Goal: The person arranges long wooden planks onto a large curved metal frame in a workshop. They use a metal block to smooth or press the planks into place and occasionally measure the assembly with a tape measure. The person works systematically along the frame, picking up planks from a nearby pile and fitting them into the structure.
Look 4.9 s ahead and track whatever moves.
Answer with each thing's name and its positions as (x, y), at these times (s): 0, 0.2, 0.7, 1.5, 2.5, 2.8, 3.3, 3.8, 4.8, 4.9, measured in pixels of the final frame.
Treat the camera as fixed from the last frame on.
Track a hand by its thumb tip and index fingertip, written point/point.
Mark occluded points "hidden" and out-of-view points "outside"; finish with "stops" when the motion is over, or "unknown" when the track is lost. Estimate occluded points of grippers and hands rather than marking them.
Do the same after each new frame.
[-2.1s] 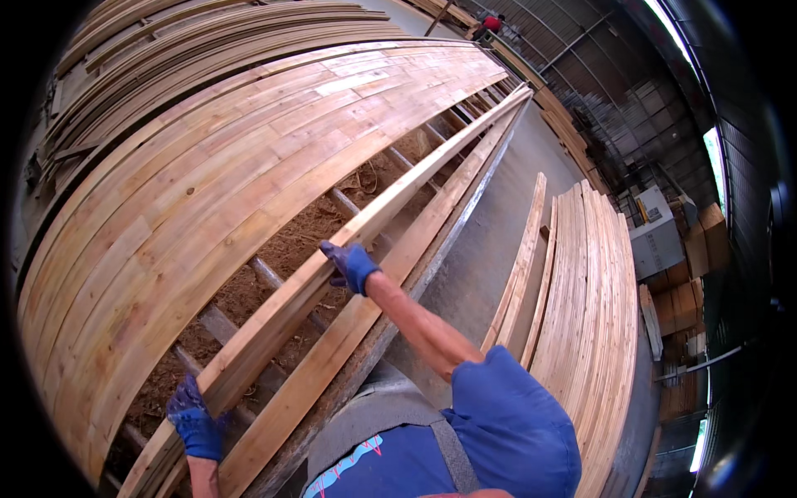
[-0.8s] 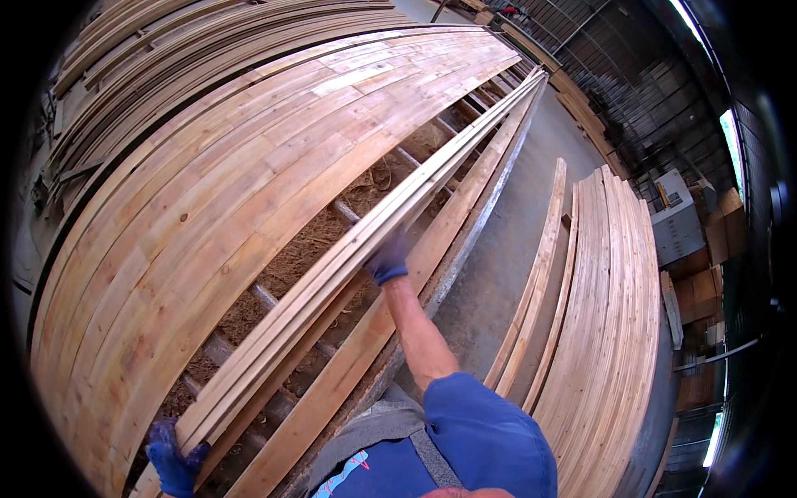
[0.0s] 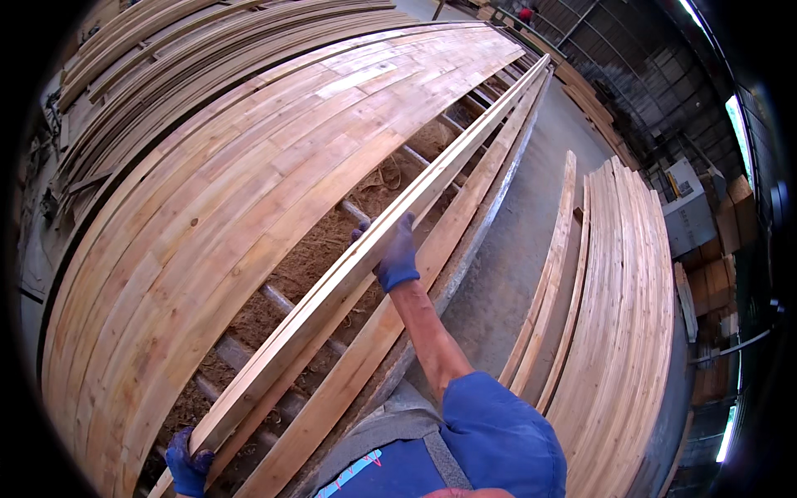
bundle of thin wooden strips: (339, 274) (324, 266) (286, 270) (326, 247) stops
long thin wooden strip: (321, 336) (321, 336) (321, 336) (321, 336) (355, 278) (356, 282) (331, 300) (338, 294) (328, 285) (326, 286)
long thin wooden strip: hidden hidden (334, 291) (334, 291) (353, 273) (350, 272) (326, 292) (332, 288) (323, 276) (320, 280)
left hand: (210, 451)/(189, 434) (209, 446)/(189, 428) (229, 401)/(205, 372) (280, 410)/(248, 377) (267, 419)/(241, 401) (252, 432)/(239, 416) (237, 449)/(224, 439) (254, 427)/(237, 414) (252, 415)/(227, 400) (251, 423)/(222, 401)
right hand: (412, 211)/(378, 216) (385, 201)/(359, 210) (334, 218)/(346, 223) (395, 233)/(402, 236) (385, 223)/(386, 231) (387, 212)/(389, 221) (371, 249)/(382, 225) (366, 240)/(374, 248) (362, 255)/(368, 250) (366, 250)/(374, 238)

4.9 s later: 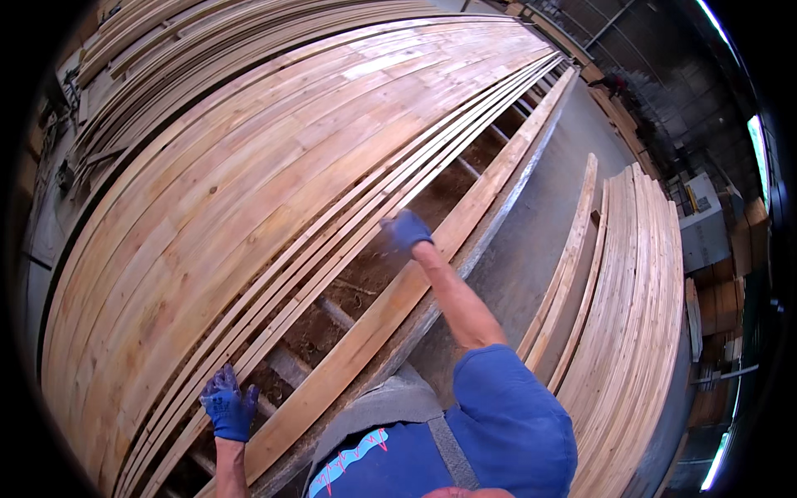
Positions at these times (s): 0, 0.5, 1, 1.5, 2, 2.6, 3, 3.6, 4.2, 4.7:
bundle of thin wooden strips: (331, 237) (327, 245) (326, 259) (326, 280) (322, 269) (323, 252) (307, 256) (306, 274) (316, 251) (329, 269)
long thin wooden strip: (341, 261) (336, 267) (335, 268) (337, 285) (354, 271) stops
long thin wooden strip: (336, 255) (333, 259) (330, 262) (332, 282) (334, 273) (334, 273) (334, 273) (334, 273) (334, 273) (339, 284)
left hand: (252, 392)/(226, 367) (250, 392)/(214, 358) (237, 388)/(206, 353) (234, 401)/(209, 380) (203, 374)/(203, 388) (211, 387)/(198, 385) (211, 385)/(197, 378) (252, 352)/(233, 338) (245, 344)/(229, 333) (263, 361)/(246, 349)
right hand: (384, 229)/(393, 218) (363, 245)/(354, 212) (351, 236)/(355, 212) (340, 266)/(347, 249) (337, 257)/(344, 244) (341, 251)/(339, 227) (341, 243)/(340, 227) (358, 287)/(354, 277) (354, 249)/(354, 245) (365, 251)/(367, 249)

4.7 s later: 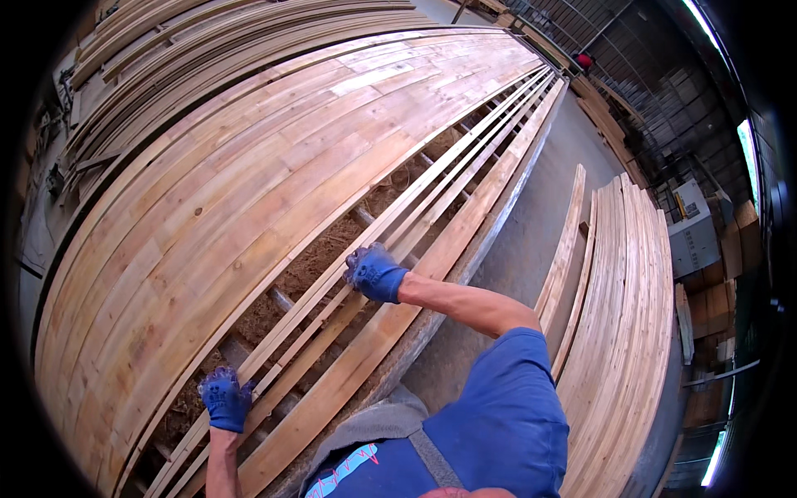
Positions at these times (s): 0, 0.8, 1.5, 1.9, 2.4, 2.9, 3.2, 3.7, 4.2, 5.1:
bundle of thin wooden strips: (314, 294) (301, 287) (292, 309) (232, 369) (225, 340) (224, 345) (214, 359) (213, 350) (215, 358) (291, 289)
long thin wooden strip: (336, 324) (334, 327) (296, 338) (241, 442) (241, 442) (241, 442) (241, 442) (234, 410) (231, 405) (313, 317)
long thin wooden strip: (324, 314) (310, 297) hidden hidden hidden hidden hidden hidden hidden hidden
left hand: (251, 387)/(234, 375) (241, 382)/(220, 355) (264, 389)/(261, 382) (274, 396)/(260, 381) (245, 397)/(215, 379) (247, 396)/(213, 383) (242, 411)/(209, 406) (223, 412)/(220, 411) (211, 435)/(209, 434) (266, 446)/(249, 437)
right hand: (350, 276)/(352, 273) (360, 306)/(349, 298) (344, 286)/(340, 281) (299, 279)/(292, 272) (291, 272)/(288, 265) (296, 278)/(302, 266) (300, 286)/(301, 284) (309, 278)/(307, 271) (292, 290)/(293, 279) (390, 348)/(386, 337)

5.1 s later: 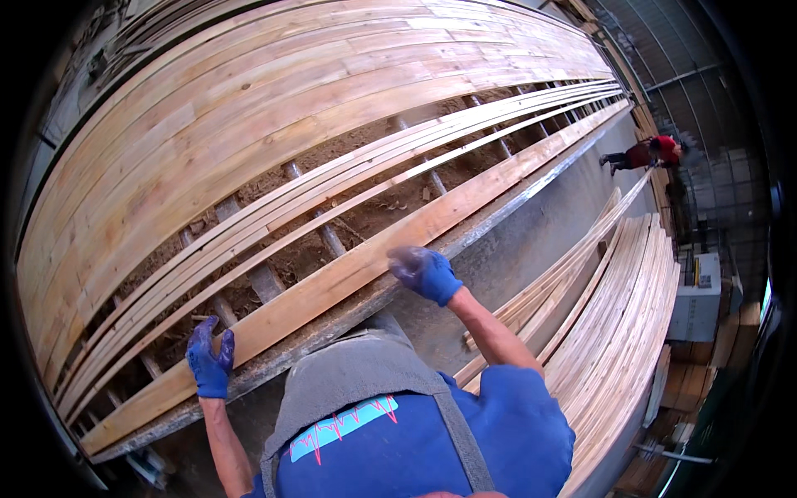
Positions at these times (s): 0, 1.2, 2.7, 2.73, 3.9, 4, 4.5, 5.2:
bundle of thin wooden strips: (311, 189) (311, 189) (260, 246) (254, 238) (200, 265) stops
long thin wooden strip: (324, 219) (324, 219) (282, 256) (273, 247) hidden hidden hidden hidden
left hand: (229, 335)/(215, 321) (328, 479)/(357, 458) (237, 286)/(212, 240) (237, 285)/(212, 239) (240, 460)/(232, 457) (254, 476)/(248, 472) (321, 490)/(322, 482) (290, 471)/(296, 460)
right hand: (393, 266)/(392, 255) (336, 298)/(333, 288) (362, 221)/(334, 176) (360, 218)/(335, 174) (155, 344)/(145, 335) (165, 421)/(160, 423) (210, 466)/(209, 461) (280, 490)/(276, 486)

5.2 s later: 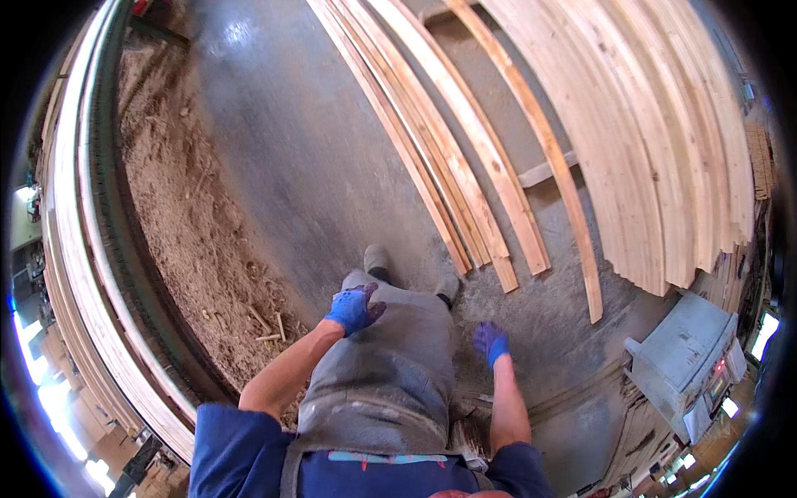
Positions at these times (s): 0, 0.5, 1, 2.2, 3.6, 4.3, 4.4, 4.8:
long thin wooden strip: (367, 87) (386, 127) (337, 92) (177, 265) (119, 294) (153, 331) (162, 356) (186, 385)
left hand: (382, 306)/(373, 287) (392, 290)/(387, 269) (395, 266)/(397, 268) (261, 438)/(249, 434) (288, 479)/(278, 473) (246, 456)/(237, 456) (234, 457)/(228, 460) (223, 447)/(224, 447)
right hand: (483, 322)/(480, 322) (464, 263)/(464, 269) (449, 305)/(446, 309) (199, 307)/(209, 314) (84, 263)/(91, 262) (111, 272)/(112, 262) (94, 266)/(104, 261) (120, 325)/(118, 320)

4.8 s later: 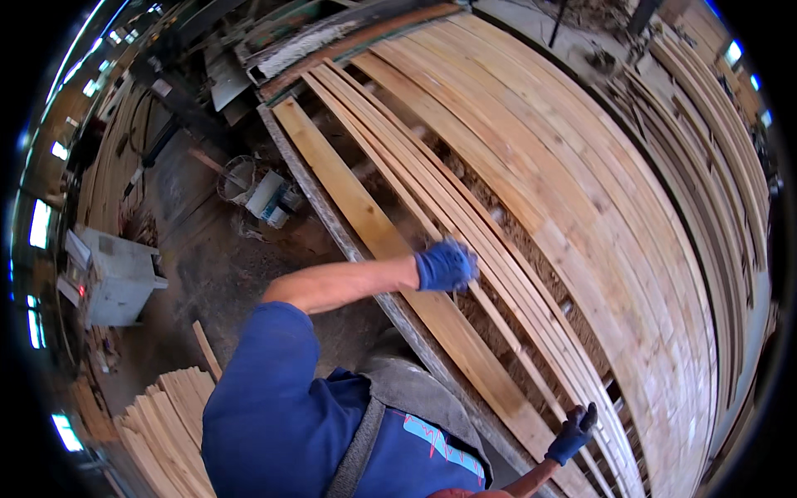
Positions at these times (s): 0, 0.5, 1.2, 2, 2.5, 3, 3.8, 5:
bundle of thin wooden strips: (536, 317) (538, 299) (495, 254) (473, 274) stops
long thin wooden strip: (513, 342) (504, 318) (473, 258) (452, 283) stops
small tape measure: hidden hidden (303, 29) (303, 29) hidden hidden (405, 263) (362, 314)
left hand: (466, 278)/(467, 271) (451, 258)/(456, 243) (455, 264)/(473, 231) (291, 35)/(286, 31) (302, 34)/(303, 34) (315, 14)/(324, 5) (392, 192)/(418, 168) (437, 192)/(447, 182)
right hand: (578, 411)/(588, 405) (544, 321)/(560, 307) (545, 289)/(549, 299) (441, 188)/(450, 186) (396, 149)/(405, 147) (345, 137)/(358, 136) (387, 222)/(402, 220) (344, 275)/(361, 278)

